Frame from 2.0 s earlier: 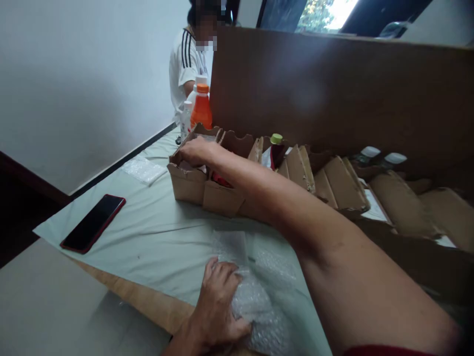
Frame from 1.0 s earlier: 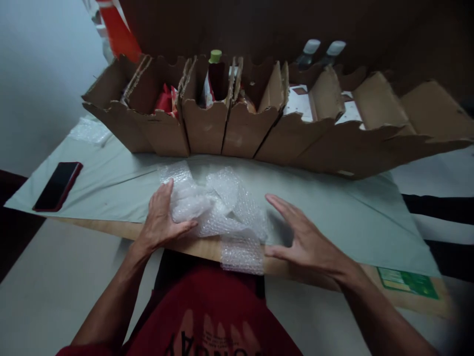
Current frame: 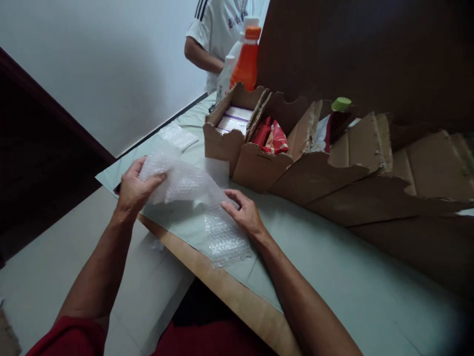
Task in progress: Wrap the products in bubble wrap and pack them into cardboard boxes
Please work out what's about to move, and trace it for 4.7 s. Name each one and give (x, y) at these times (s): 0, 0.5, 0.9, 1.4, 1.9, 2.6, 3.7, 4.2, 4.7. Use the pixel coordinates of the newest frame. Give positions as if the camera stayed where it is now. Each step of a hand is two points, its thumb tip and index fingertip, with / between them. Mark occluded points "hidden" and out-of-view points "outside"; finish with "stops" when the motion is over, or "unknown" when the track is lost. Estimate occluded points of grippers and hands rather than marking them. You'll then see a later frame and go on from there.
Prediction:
crumpled bunch of bubble wrap: (176, 178) (110, 50) (192, 142) (193, 144) (191, 147) stops
rectangular bubble wrap sheet: (224, 227) (224, 227) (224, 227) (224, 227) (224, 227) hidden (187, 133) hidden hidden
left hand: (164, 173)/(154, 159) (101, 54)/outside (199, 155)/(191, 129) (188, 150)/(191, 131) (195, 194)/(191, 195) unknown
right hand: (223, 202)/(222, 194) (234, 202)/(230, 194) (232, 204)/(229, 200) (232, 204)/(228, 202) (237, 200)/(233, 198) (234, 202)/(229, 198) (235, 201)/(230, 200) (229, 205)/(223, 203) outside/(255, 349)

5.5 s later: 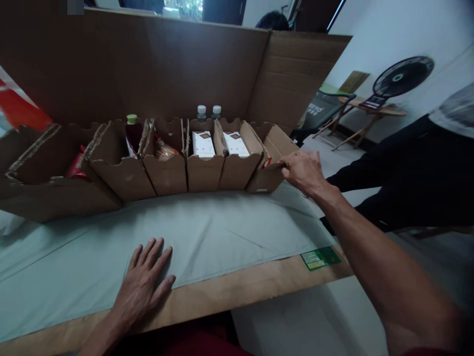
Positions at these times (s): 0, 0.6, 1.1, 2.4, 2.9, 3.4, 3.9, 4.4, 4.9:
cardboard box with red and pink snack packets: (273, 158) (259, 204) hidden (223, 196) (233, 193) (233, 193) (237, 197) (237, 189) (242, 188)
left hand: (168, 273)/(172, 248) (163, 270)/(164, 249) (231, 275)/(227, 233) (191, 244)/(182, 216) (196, 244)/(189, 216) (194, 244)/(186, 214) (197, 251)/(191, 220) (204, 253)/(195, 214) (214, 249)/(202, 211)
right hand: (277, 165)/(275, 170) (242, 150)/(235, 152) unknown

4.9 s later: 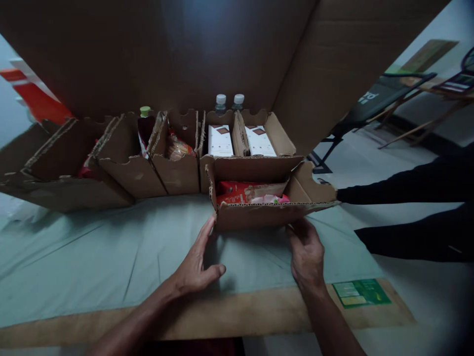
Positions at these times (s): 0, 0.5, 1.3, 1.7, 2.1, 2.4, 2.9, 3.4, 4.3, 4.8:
rectangular bubble wrap sheet: hidden hidden outside outside (87, 323) (159, 272) (154, 271) (157, 270) (153, 269) (155, 258)
left hand: (224, 268)/(214, 219) (203, 345)/(215, 287) outside outside (11, 322)/(36, 324) (112, 259)/(117, 250) (135, 272)/(145, 265) (114, 273)/(111, 267) (137, 341)/(145, 297) (133, 302)/(143, 289)
right hand: (285, 227)/(293, 214) (239, 270)/(237, 254) (147, 292)/(137, 287) (116, 298)/(90, 281) (124, 301)/(123, 288) (198, 246)/(196, 234) (162, 287)/(156, 277) (185, 250)/(186, 247) (167, 308)/(166, 300) (175, 308)/(176, 273)

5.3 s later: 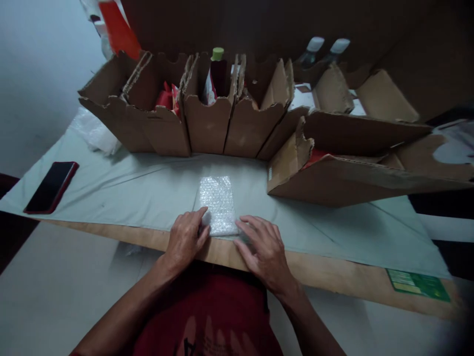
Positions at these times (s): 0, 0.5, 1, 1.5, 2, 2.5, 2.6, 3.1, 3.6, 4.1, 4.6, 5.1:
rectangular bubble wrap sheet: (218, 207) (214, 212) (216, 221) (218, 212) (216, 244) (283, 259) (299, 264) (436, 168) hidden hidden hidden hidden
cardboard box with red and pink snack packets: (355, 163) (355, 163) (355, 163) (355, 163) (355, 163) (355, 163) (355, 163) (349, 176) (347, 177) (344, 170) (283, 202) (261, 206)
left hand: (205, 223)/(208, 208) (201, 227)/(208, 217) (201, 232)/(208, 222) (194, 221)/(195, 215) (217, 243)/(212, 238) (309, 185)/(332, 152) (322, 179)/(342, 164) (313, 188)/(333, 185) (314, 187)/(336, 182) (284, 205)/(281, 167) (242, 229)/(233, 212) (220, 234)/(213, 227)
right hand: (236, 234)/(231, 220) (230, 226)/(227, 219) (226, 231)/(218, 228) (228, 217)/(221, 212) (233, 259)/(233, 223) (304, 260)/(297, 258) (323, 264)/(311, 261) outside/(464, 155) (314, 170)/(307, 170) (399, 211)/(410, 194) (320, 235)/(319, 227) (286, 242)/(287, 233)

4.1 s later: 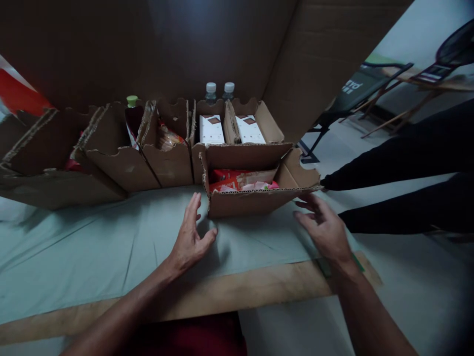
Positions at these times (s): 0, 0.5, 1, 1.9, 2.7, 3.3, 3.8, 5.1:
cardboard box with red and pink snack packets: (256, 182) (214, 224) (192, 234) (151, 237) (252, 204) (309, 185) (296, 148) (291, 148)
cardboard box with white carton: (254, 126) (254, 126) (254, 126) (254, 126) (254, 126) (254, 126) (254, 126) (288, 250)
left hand: (211, 228)/(199, 194) (174, 267)/(170, 248) (143, 284)/(145, 274) (121, 288)/(116, 268) (280, 344)/(277, 266) (208, 259)/(217, 246) (208, 258)/(216, 247) (221, 258)/(211, 224)
right hand: (293, 210)/(299, 193) (244, 249)/(246, 239) (216, 267)/(221, 255) (197, 255)/(202, 245) unknown

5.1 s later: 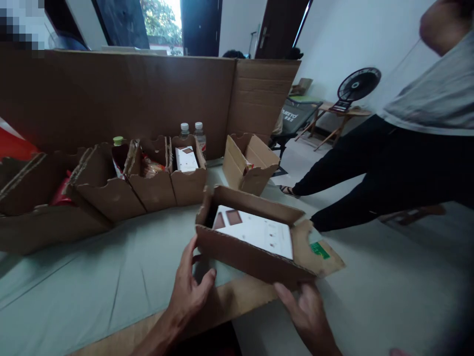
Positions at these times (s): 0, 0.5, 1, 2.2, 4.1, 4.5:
cardboard box with white carton: (252, 237) (169, 201) stops
left hand: (207, 264)/(195, 235) (152, 261)/(132, 243) (152, 252)/(130, 235) (155, 252)/(137, 231) (91, 313)/(85, 293) (55, 298)/(61, 284)
right hand: (272, 275)/(274, 256) (213, 242)/(214, 219) (207, 248)/(208, 217) (209, 242)/(208, 218) unknown

